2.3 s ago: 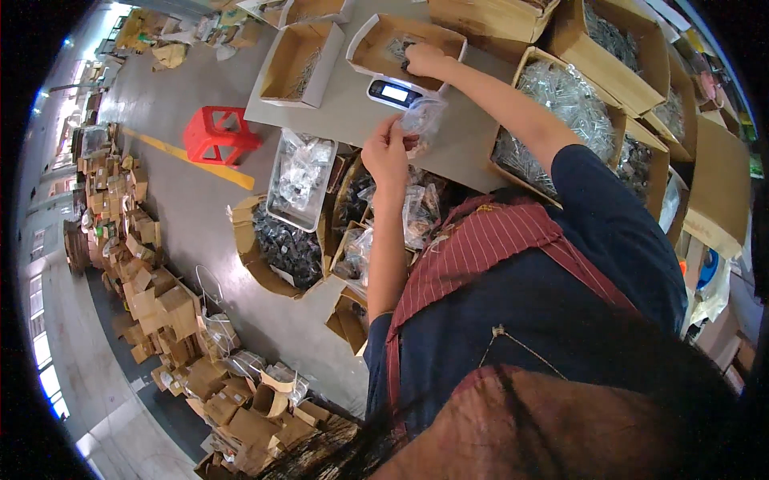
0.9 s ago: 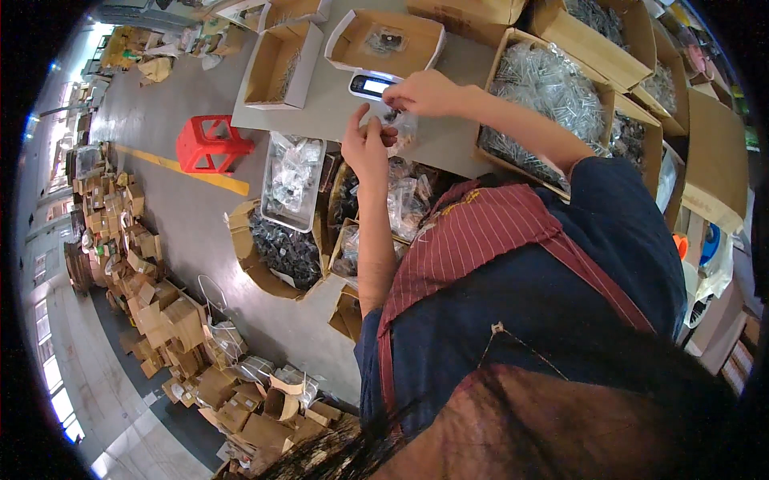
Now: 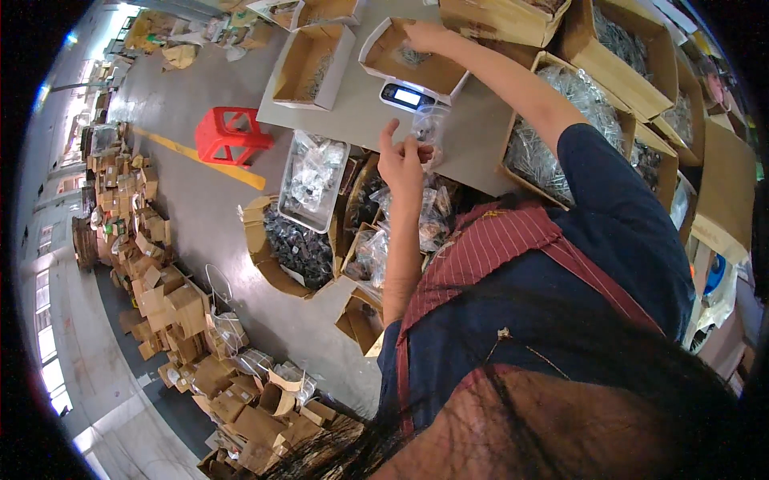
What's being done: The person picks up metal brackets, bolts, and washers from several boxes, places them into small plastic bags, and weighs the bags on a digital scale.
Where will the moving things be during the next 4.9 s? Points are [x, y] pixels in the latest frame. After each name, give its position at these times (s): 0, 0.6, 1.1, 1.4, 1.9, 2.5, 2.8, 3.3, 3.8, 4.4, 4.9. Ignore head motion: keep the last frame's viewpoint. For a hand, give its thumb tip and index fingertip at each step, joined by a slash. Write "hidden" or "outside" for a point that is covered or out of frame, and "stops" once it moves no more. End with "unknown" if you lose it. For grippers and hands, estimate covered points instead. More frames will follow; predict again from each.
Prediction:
clear zip bag: [428, 132] [428, 136] [429, 142] [429, 156] [436, 146] [438, 134] [439, 135] [450, 146] [451, 149] [449, 160] [448, 166]
small packet of silver screws: [411, 53] [413, 62] [432, 129] hidden hidden hidden hidden hidden hidden hidden hidden
left hand: [410, 136]/[399, 122] [410, 132]/[401, 117] [406, 130]/[401, 117] [415, 140]/[411, 121] [410, 142]/[411, 126] [419, 140]/[418, 129] [426, 131]/[423, 123] [431, 137]/[427, 133] [428, 137]/[422, 134] stops
right hand: [410, 43]/[403, 33] [427, 59]/[414, 53] [438, 122]/[421, 117] [440, 149]/[433, 141] [456, 122]/[450, 115] [449, 142]/[453, 125] [448, 135]/[448, 128] [455, 136]/[454, 131] [450, 132]/[450, 125] [441, 139]/[438, 130] [435, 148]/[434, 135]

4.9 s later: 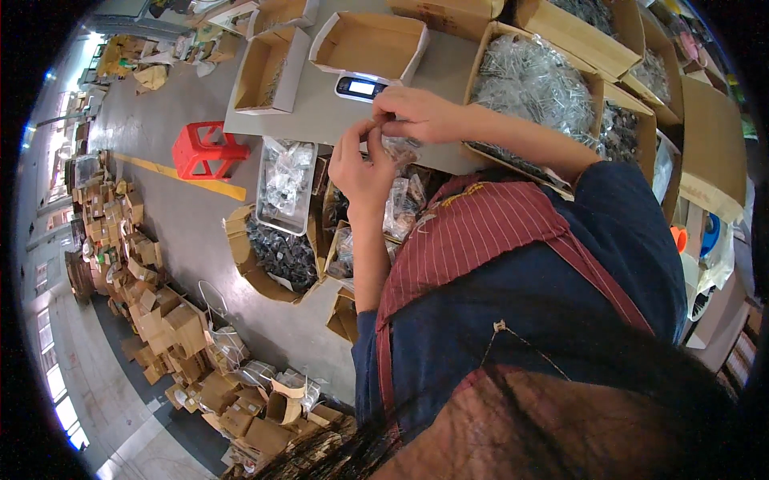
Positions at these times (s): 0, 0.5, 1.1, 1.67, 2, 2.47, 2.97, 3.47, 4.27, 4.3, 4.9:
clear zip bag: [399, 149] [366, 166] [341, 198] [360, 251] hidden hidden hidden hidden hidden hidden hidden
packet of wooden dowels: hidden hidden hidden hidden hidden hidden hidden outside [536, 100] [536, 105] [582, 180]
packet of bluish steel bolts: hidden hidden hidden hidden hidden hidden hidden [577, 14] [535, 72] [535, 79] [595, 167]
small packet of silver fittings: hidden hidden hidden hidden hidden hidden hidden hidden [643, 86] [643, 86] [607, 143]
left hand: [373, 127]/[370, 123] [324, 164]/[321, 162] [304, 218]/[302, 217] [335, 266]/[334, 267] [321, 147]/[321, 150] outside outside outside [536, 59]/[540, 61] [537, 63]/[541, 66] [607, 146]/[600, 146]
right hand: [384, 133]/[382, 120] [396, 139]/[389, 131] [428, 111]/[425, 104] [493, 84]/[493, 77] [522, 87]/[522, 80] [605, 113]/[606, 110] [598, 15]/[597, 11] [583, 19]/[583, 16] [644, 88]/[646, 83] [642, 89]/[644, 84] [627, 142]/[617, 136]

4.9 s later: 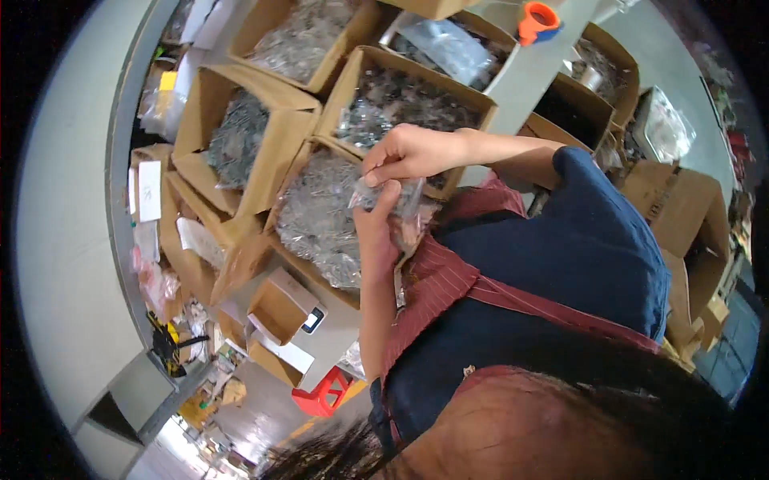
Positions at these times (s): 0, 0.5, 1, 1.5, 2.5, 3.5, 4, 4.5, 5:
packet of wooden dowels: [412, 228] [401, 228] [418, 231] [401, 240] [402, 247] [386, 305] [322, 325] [284, 311] [284, 311]
packet of bluish steel bolts: [404, 199] [387, 204] [407, 206] [383, 230] [381, 240] [361, 306] [304, 330] hidden hidden
packet of long silver screws: hidden hidden hidden hidden [356, 163] [351, 296] [289, 318] [276, 311] [276, 311]
small packet of silver fittings: [374, 192] [361, 197] [381, 195] [355, 221] [350, 222] [339, 310] [288, 334] hidden hidden
small packet of black washers: hidden [487, 53] [417, 167] [371, 209] [358, 215] hidden hidden hidden hidden
left hand: [380, 185]/[385, 175] [371, 198]/[382, 190] [394, 207]/[388, 167] [362, 219]/[366, 210] [362, 220]/[351, 198] [334, 302]/[336, 290] [286, 332]/[282, 323] [255, 358]/[250, 350] [227, 262]/[228, 259]
right hand: [367, 186]/[364, 183] [495, 47]/[493, 41] [422, 155]/[417, 151] [384, 122]/[377, 115] [367, 166]/[358, 163] [305, 195]/[306, 185] [309, 240]/[320, 235] [324, 218]/[325, 209] [325, 220]/[325, 211]

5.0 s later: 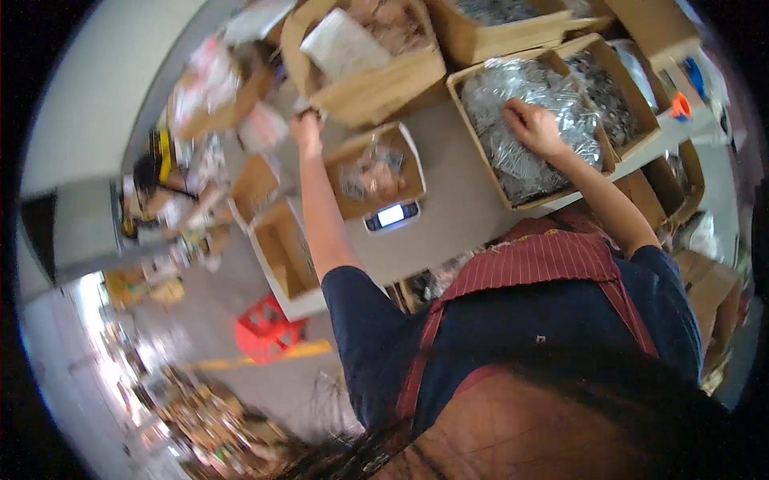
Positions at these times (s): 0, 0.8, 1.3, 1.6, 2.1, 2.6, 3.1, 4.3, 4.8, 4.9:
clear zip bag: hidden [269, 111] [409, 149] [499, 175] [528, 221] [578, 255] [556, 251] [460, 273] [423, 240] [428, 243]
packet of wooden dowels: [381, 176] [381, 176] [381, 176] [381, 176] [381, 176] [381, 176] [381, 176] [380, 182] [400, 242] [411, 244]
left hand: [313, 108]/[314, 107] [269, 107]/[267, 109] [413, 157]/[404, 152] [478, 184]/[469, 169] [500, 218]/[492, 215] [555, 244]/[557, 258] [539, 252]/[543, 263] [426, 280]/[416, 282] [404, 264]/[398, 258] [406, 264]/[400, 257]
right hand: [507, 113]/[508, 108] [502, 120]/[503, 115] [482, 138]/[468, 119] [506, 175]/[496, 165] [549, 217]/[539, 209] [588, 251]/[584, 258] [555, 226]/[558, 220] [374, 166]/[357, 165] [414, 230]/[397, 219] [427, 226]/[414, 225]

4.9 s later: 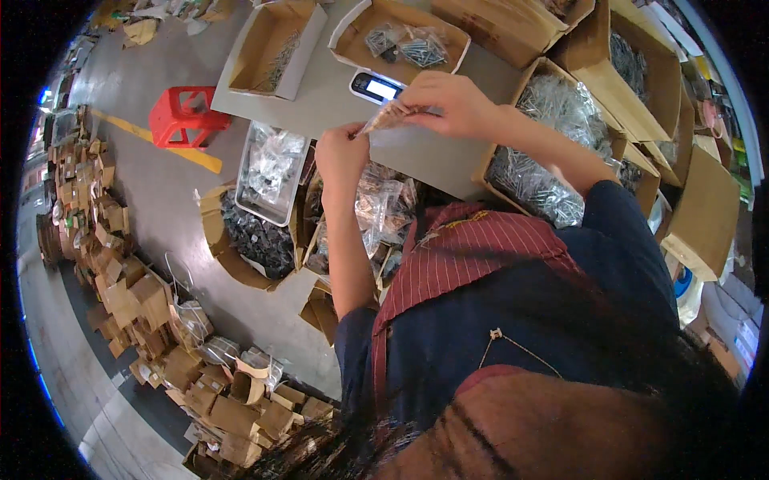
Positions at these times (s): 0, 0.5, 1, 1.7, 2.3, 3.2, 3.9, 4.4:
clear zip bag: [394, 137] [410, 139] [408, 132] [402, 140] [412, 137] [405, 134] [409, 133] [415, 131]
packet of bluish steel bolts: [423, 50] [423, 50] [402, 54] [402, 138] hidden hidden hidden hidden
packet of long silver screws: [381, 41] [381, 41] [381, 41] [381, 41] [364, 35] [407, 123] hidden hidden
small packet of silver fittings: hidden hidden hidden [425, 34] [425, 34] [425, 34] [392, 41] [397, 51]
left hand: [359, 134]/[359, 125] [406, 140]/[414, 132] [384, 134]/[381, 132] [377, 134]/[385, 136] [387, 131]/[392, 126] [381, 133]/[386, 118] [393, 136]/[392, 117] [398, 134]/[399, 117]
right hand: [415, 119]/[406, 107] [423, 148]/[416, 141] [419, 59]/[409, 45] [417, 133]/[406, 125] [373, 20]/[370, 17] [407, 118]/[388, 106] [397, 43]/[385, 34] [400, 56]/[391, 47]

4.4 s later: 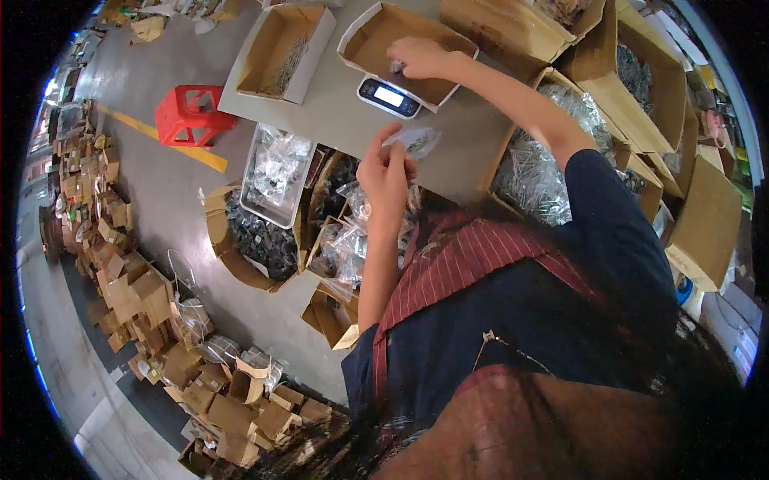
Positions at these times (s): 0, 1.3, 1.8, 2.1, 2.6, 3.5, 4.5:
clear zip bag: [417, 143] [452, 154] [476, 149] [451, 140] [431, 162] [440, 163] [429, 165]
left hand: [400, 146]/[402, 129] [422, 153]/[412, 134] [414, 140]/[404, 125] [419, 145]/[410, 130] [429, 163]/[425, 143] [407, 164]/[398, 160] [405, 159]/[398, 153]
right hand: [402, 67]/[393, 58] [482, 171]/[454, 130] [531, 185]/[506, 134] [478, 145]/[467, 111] [429, 162]/[442, 149] [469, 148]/[458, 144] [431, 157]/[430, 151]

